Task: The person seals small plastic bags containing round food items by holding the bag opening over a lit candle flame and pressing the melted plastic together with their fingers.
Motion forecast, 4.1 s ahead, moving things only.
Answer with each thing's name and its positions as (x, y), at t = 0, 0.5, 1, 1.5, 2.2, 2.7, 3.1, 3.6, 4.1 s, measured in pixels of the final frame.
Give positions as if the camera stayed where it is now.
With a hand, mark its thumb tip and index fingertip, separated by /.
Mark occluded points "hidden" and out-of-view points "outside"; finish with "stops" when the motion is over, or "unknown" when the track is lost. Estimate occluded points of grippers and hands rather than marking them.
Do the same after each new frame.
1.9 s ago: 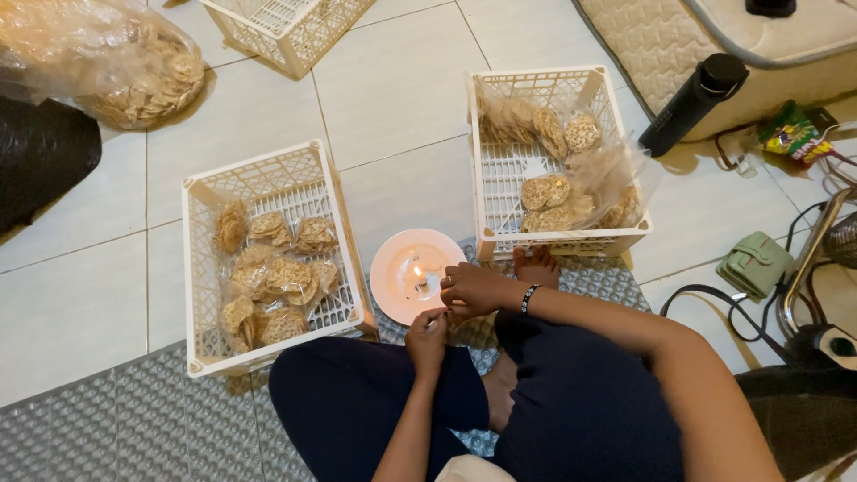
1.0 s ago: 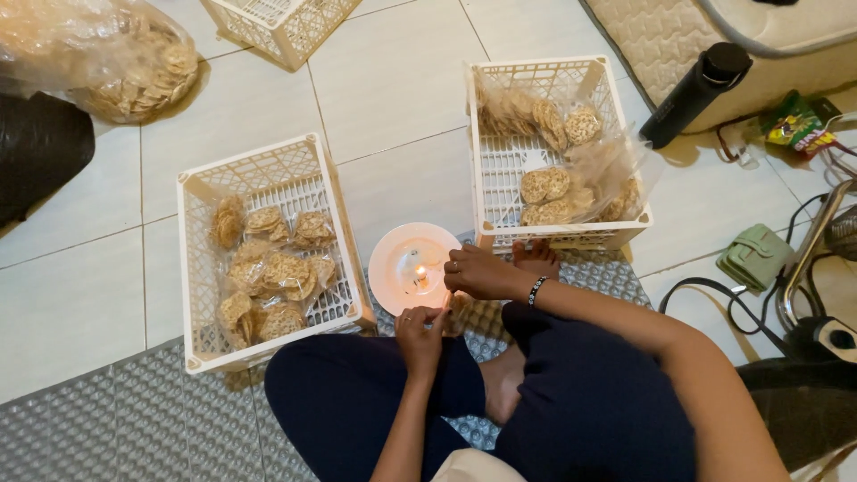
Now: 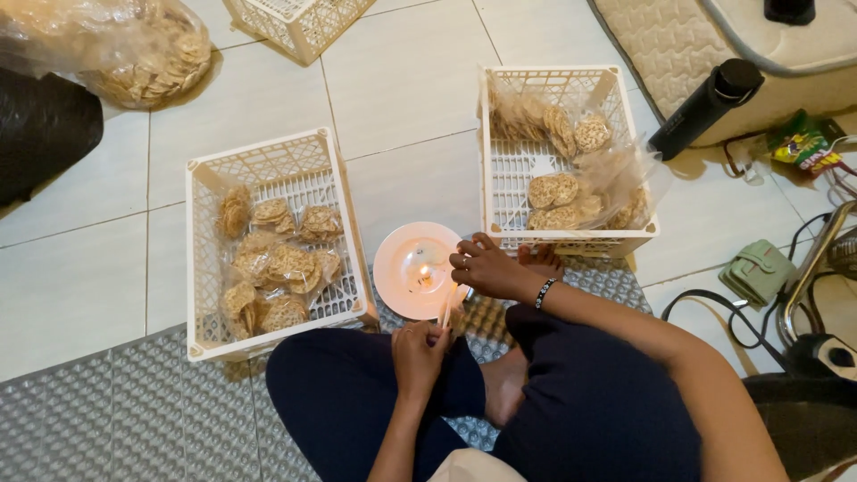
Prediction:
small clear bag of round crackers: (451, 312) (447, 338) (461, 337) (454, 331) (480, 287) (418, 281) (269, 260) (256, 239) (256, 239)
left hand: (453, 333)/(443, 338) (452, 367)/(442, 375) (447, 342)/(444, 341) (449, 343)/(445, 344) (405, 329)/(442, 313) (408, 306)/(408, 313) (279, 303)/(308, 288) (323, 300)/(327, 312) (309, 297)/(317, 310)
right hand: (454, 282)/(460, 276) (468, 273)/(474, 267) (453, 322)/(460, 308) (468, 303)/(463, 300) (478, 253)/(471, 244) (506, 225)/(476, 215) (496, 254)/(493, 245) (545, 324)/(525, 249) (590, 148)/(608, 149)

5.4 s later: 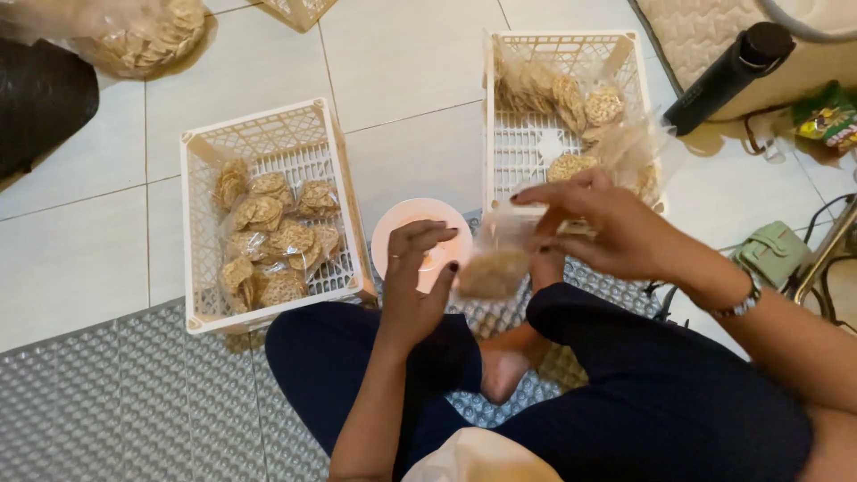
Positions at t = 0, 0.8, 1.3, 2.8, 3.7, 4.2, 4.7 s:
small clear bag of round crackers: (494, 268) (490, 272) (483, 307) (465, 265) (451, 290) (459, 281) (479, 289)
left hand: (454, 260)/(457, 232) (453, 294)/(450, 299) (444, 312)/(426, 271) (437, 306)/(426, 305) (415, 305)/(405, 312) (417, 302)/(405, 310) (458, 322)/(447, 266)
right hand: (550, 241)/(516, 196) (536, 300)/(513, 279) (534, 303)/(520, 286) (525, 300)/(519, 188) (494, 261)/(484, 260) (494, 250)/(496, 250) (495, 252)/(497, 250)

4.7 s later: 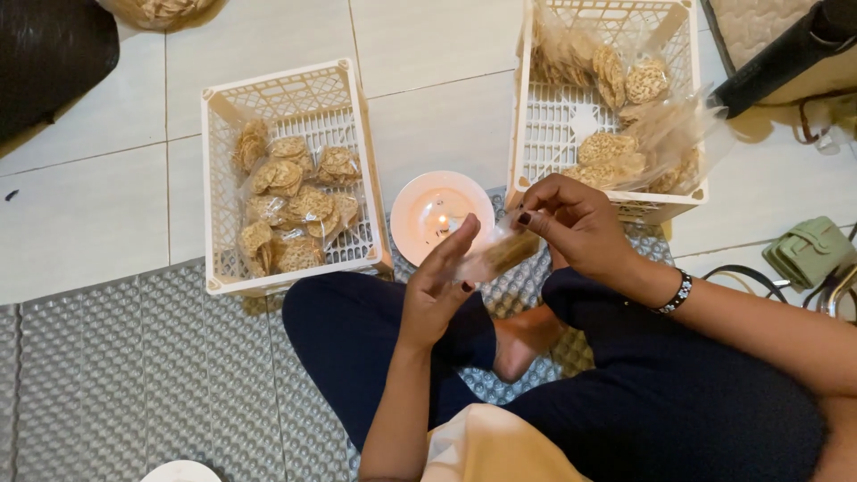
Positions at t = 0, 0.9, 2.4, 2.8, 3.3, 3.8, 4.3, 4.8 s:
small clear bag of round crackers: (498, 253) (493, 256) (484, 279) (485, 282) stops
left hand: (477, 283)/(469, 227) (447, 267)/(462, 233) (434, 272)/(444, 261) (433, 274)/(442, 262) (434, 283)/(444, 271) (428, 294)/(439, 284) (431, 289)/(442, 279) (431, 280)/(442, 272)
right hand: (519, 215)/(521, 212) (508, 208)/(507, 209) (470, 243)/(469, 241) (550, 220)/(567, 227) (468, 251)/(469, 250) (550, 227)/(571, 228) (468, 256)/(467, 255) (469, 247)/(467, 246)

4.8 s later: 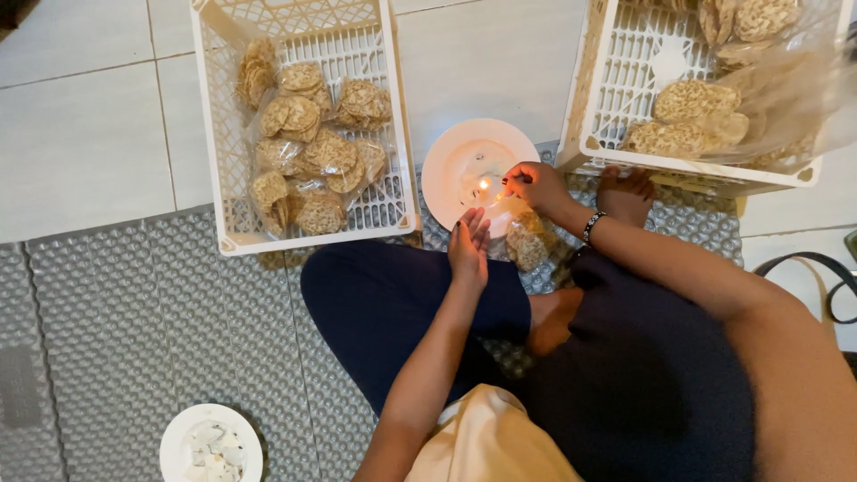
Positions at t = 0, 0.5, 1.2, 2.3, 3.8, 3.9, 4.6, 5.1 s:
left hand: (457, 221)/(471, 210) (457, 213)/(465, 204) (469, 205)/(471, 201) (482, 194)/(480, 192) (459, 225)/(461, 223) (461, 226)/(463, 225) (458, 223)/(460, 223) (470, 222)/(468, 223)
right hand: (506, 185)/(504, 183) (614, 165)/(637, 166) (524, 174)/(522, 172) (540, 171)/(538, 172) (613, 173)/(616, 174) (503, 186)/(503, 186) (610, 172)/(612, 173) (526, 187)/(523, 183)

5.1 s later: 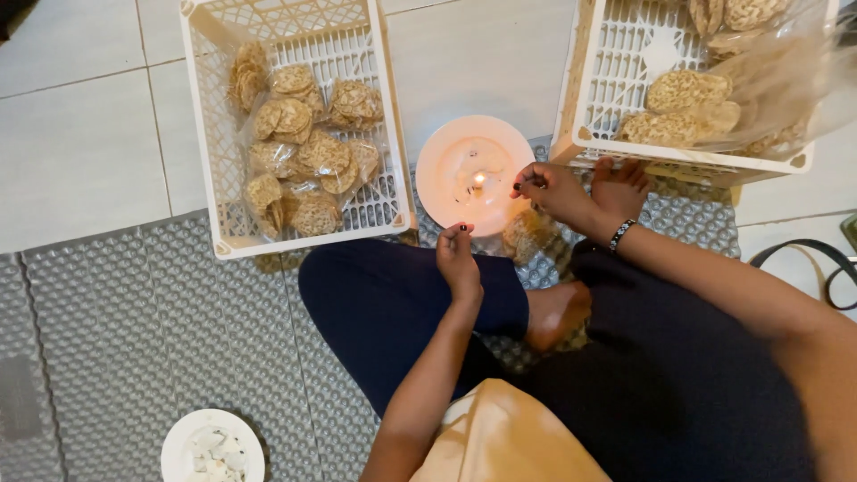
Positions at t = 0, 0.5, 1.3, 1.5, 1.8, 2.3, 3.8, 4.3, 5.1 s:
small clear bag of round crackers: (520, 230) (516, 221) (518, 220) (517, 219) (512, 219) (510, 225) stops
left hand: (467, 224)/(464, 225) (471, 219)/(464, 223) (477, 218)/(475, 214) (476, 219)/(475, 220) (478, 220)/(475, 221) (484, 229)/(468, 212) (465, 241)/(464, 245) (496, 223)/(492, 212) (498, 223)/(501, 223)
right hand: (521, 188)/(518, 184) (535, 184)/(524, 183) (521, 189)/(522, 183) (519, 187)/(522, 182) (522, 182)/(523, 183) (519, 190)/(525, 194) (515, 192)/(526, 195) (515, 194)/(527, 197) (508, 212)/(509, 204)

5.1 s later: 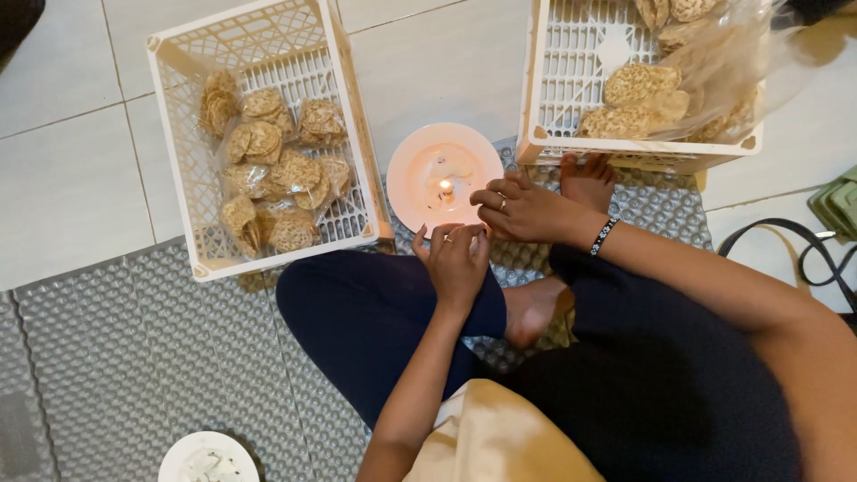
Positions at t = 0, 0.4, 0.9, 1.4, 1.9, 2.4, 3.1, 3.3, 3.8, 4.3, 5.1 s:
small clear bag of round crackers: (490, 233) (489, 228) (489, 235) (489, 226) (488, 225) (484, 234) (483, 235) (482, 235) (477, 235) (473, 238) (485, 234)
left hand: (480, 231)/(482, 231) (476, 234)/(478, 234) (478, 236)/(479, 235) (479, 233)/(480, 234) (476, 237)/(477, 238) (473, 242)/(475, 241) (481, 234)/(479, 236) (478, 235)/(478, 236) (462, 242)/(460, 244) (425, 247)/(422, 254) (477, 234)/(479, 230)
right hand: (487, 219)/(488, 211) (490, 207)/(489, 201) (488, 221)/(490, 219) (495, 213)/(493, 204) (500, 205)/(502, 196) (492, 227)/(483, 212) (485, 230)/(486, 222) (485, 229)/(485, 220) (486, 224)/(489, 216) (494, 218)/(497, 210) (490, 225)/(495, 216)

